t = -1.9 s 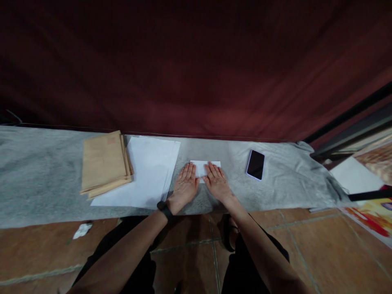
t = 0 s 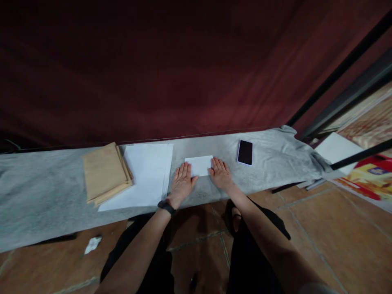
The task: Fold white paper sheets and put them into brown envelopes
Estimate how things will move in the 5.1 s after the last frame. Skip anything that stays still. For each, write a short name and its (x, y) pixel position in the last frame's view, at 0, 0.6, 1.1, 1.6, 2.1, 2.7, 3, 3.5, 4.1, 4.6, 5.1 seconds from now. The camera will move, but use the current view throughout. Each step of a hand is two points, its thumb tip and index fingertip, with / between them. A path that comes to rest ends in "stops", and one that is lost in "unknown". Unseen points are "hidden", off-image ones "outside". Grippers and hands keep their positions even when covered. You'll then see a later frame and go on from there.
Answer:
left hand: (196, 177)/(190, 165) (190, 178)/(192, 170) (187, 174)/(190, 171) (184, 165)/(183, 163) (182, 168)/(184, 160) (200, 174)/(193, 165) (194, 175)/(186, 165) (191, 177)/(183, 165) (194, 179)/(194, 168) (195, 177)/(189, 165) (189, 177)/(182, 165)
right hand: (210, 170)/(213, 160) (201, 182)/(201, 170) (211, 172)/(206, 169) (211, 161)/(210, 163) (203, 165)/(203, 157) (197, 177)/(195, 166) (203, 174)/(203, 164) (208, 173)/(210, 162) (196, 179)/(196, 168) (201, 174)/(202, 163) (209, 172)/(210, 162)

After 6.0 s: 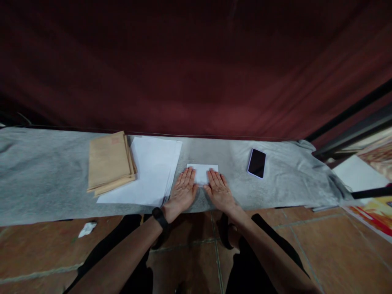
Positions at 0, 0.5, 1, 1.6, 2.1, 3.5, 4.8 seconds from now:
folded white paper sheet: (202, 175) (202, 175) (206, 157) (207, 176) stops
left hand: (195, 186)/(194, 171) (194, 182)/(191, 169) (183, 161)/(178, 146) (204, 182)/(204, 171) (206, 184)/(205, 171) (202, 187)/(205, 172) (195, 184)/(192, 170)
right hand: (206, 187)/(208, 173) (212, 174)/(211, 162) (218, 161)/(215, 160) (220, 185)/(212, 185) (209, 177)/(205, 170) (205, 185)/(206, 172) (220, 187)/(223, 174)

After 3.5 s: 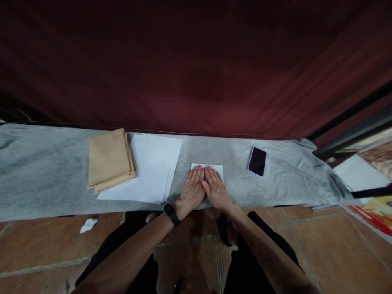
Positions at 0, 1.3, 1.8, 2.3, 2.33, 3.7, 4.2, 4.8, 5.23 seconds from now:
brown envelope: (108, 156) (108, 156) (108, 156) (108, 156) (108, 156) (108, 154) (109, 155) (110, 153) (152, 145)
left hand: (202, 185)/(205, 170) (195, 181)/(192, 168) (199, 181)/(200, 167) (203, 180)/(200, 167) (203, 180)/(199, 166) (117, 168)/(92, 166) (118, 169)/(93, 170) (110, 169)/(85, 168) (149, 157)/(148, 155)
right hand: (204, 183)/(206, 170) (219, 184)/(223, 172) (210, 180)/(208, 169) (207, 181)/(209, 169) (207, 181)/(209, 169) (216, 179)/(219, 168) (216, 179)/(219, 168) (216, 179)/(218, 168) (211, 174)/(213, 165)

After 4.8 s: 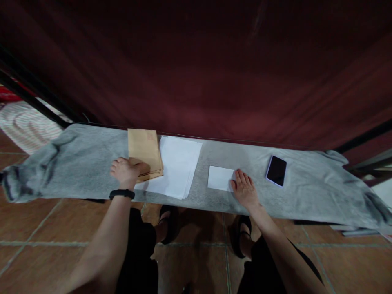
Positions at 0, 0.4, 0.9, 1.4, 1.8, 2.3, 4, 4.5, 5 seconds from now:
brown envelope: (144, 150) (179, 146) (212, 153) (216, 158) (212, 166) (209, 171) (215, 187) (223, 185) (215, 176)
left hand: (143, 164)/(125, 161) (176, 156)/(174, 154) (212, 166)/(207, 163) (224, 177)/(222, 178) (221, 184)/(221, 162) (213, 188)/(220, 161) (215, 201)/(231, 184) (209, 192)/(228, 176) (206, 186)/(225, 171)
right hand: (233, 182)/(236, 172) (229, 177)/(231, 169) (224, 175)/(222, 172) (232, 167)/(229, 167) (231, 173)/(230, 173) (229, 177)/(229, 174) unknown

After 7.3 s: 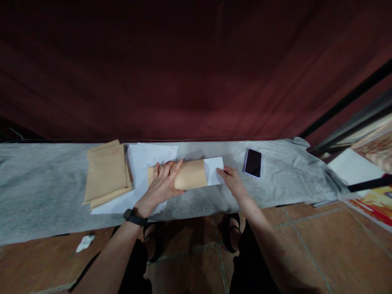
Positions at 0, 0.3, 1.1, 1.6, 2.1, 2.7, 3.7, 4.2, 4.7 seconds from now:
brown envelope: (178, 176) (183, 177) (186, 177) (186, 176) (187, 175) (199, 160) (201, 169) (197, 170) (198, 171)
left hand: (183, 190)/(181, 161) (187, 191)/(186, 162) (189, 192)/(188, 163) (190, 191)/(189, 163) (191, 190)/(190, 163) (202, 178)/(200, 180) (193, 187)/(190, 178) (184, 180)/(185, 175) (208, 160)/(210, 152)
right hand: (216, 169)/(215, 173) (211, 171)/(210, 176) (210, 177)/(209, 179) (212, 174)/(215, 169) unknown

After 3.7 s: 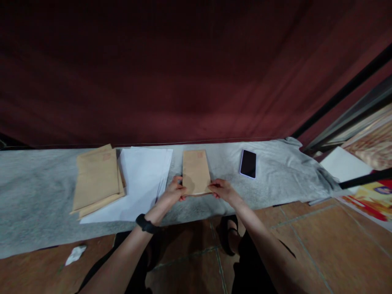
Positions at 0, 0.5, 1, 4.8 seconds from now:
left hand: (188, 190)/(186, 181) (180, 183)/(180, 178) (203, 162)/(205, 154) (207, 210)/(207, 192)
right hand: (209, 186)/(210, 188) (199, 193)/(197, 179) (200, 196)/(198, 181) unknown

